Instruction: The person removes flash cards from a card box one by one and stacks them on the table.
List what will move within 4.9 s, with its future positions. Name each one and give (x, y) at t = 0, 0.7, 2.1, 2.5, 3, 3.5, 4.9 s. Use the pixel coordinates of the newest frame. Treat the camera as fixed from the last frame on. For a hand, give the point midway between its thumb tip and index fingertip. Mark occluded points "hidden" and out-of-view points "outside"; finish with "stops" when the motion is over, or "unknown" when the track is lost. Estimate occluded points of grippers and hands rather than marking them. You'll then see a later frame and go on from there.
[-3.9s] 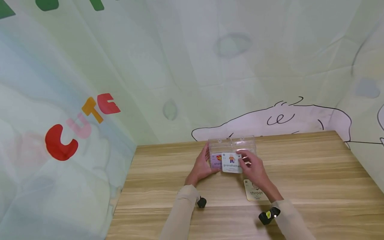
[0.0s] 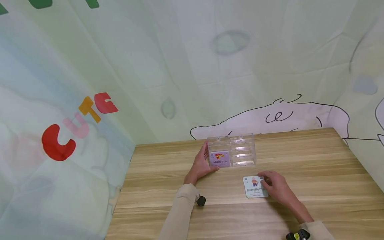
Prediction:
right hand: (250, 178) (250, 179) (248, 171) (240, 164) (225, 159) (221, 158) (219, 158)

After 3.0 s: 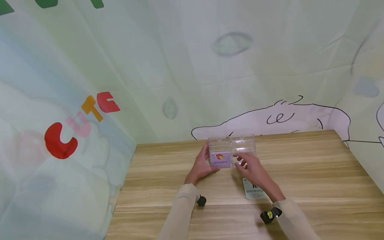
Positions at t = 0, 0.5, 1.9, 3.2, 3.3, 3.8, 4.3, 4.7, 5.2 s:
purple slippers flash card: (220, 159) (220, 159) (220, 160) (219, 161) (219, 161) (222, 160) (225, 159) (231, 160) (238, 164)
right hand: (226, 159) (222, 158) (220, 158) (218, 158) (218, 158) (220, 157) (223, 154) (229, 154) (236, 156)

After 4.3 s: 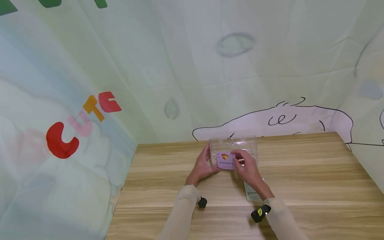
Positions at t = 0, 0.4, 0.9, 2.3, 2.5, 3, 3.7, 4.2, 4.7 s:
purple slippers flash card: (226, 161) (232, 162) (239, 166) (253, 187) (253, 187) stops
right hand: (224, 156) (230, 155) (237, 158) (251, 177) (251, 178) stops

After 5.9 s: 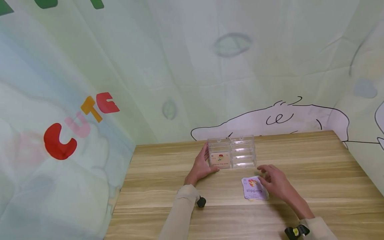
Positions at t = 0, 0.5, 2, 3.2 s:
right hand: (249, 172) (243, 167) (222, 159) unknown

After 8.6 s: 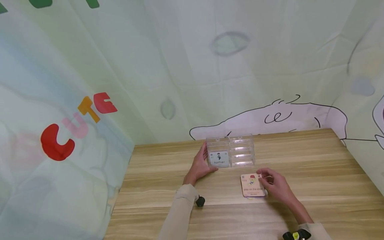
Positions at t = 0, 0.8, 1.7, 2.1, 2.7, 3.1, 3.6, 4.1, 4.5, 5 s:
right hand: (250, 175) (249, 177) (249, 178) (249, 178) (249, 178) (249, 177) (248, 174) (243, 170) (236, 166) (226, 162)

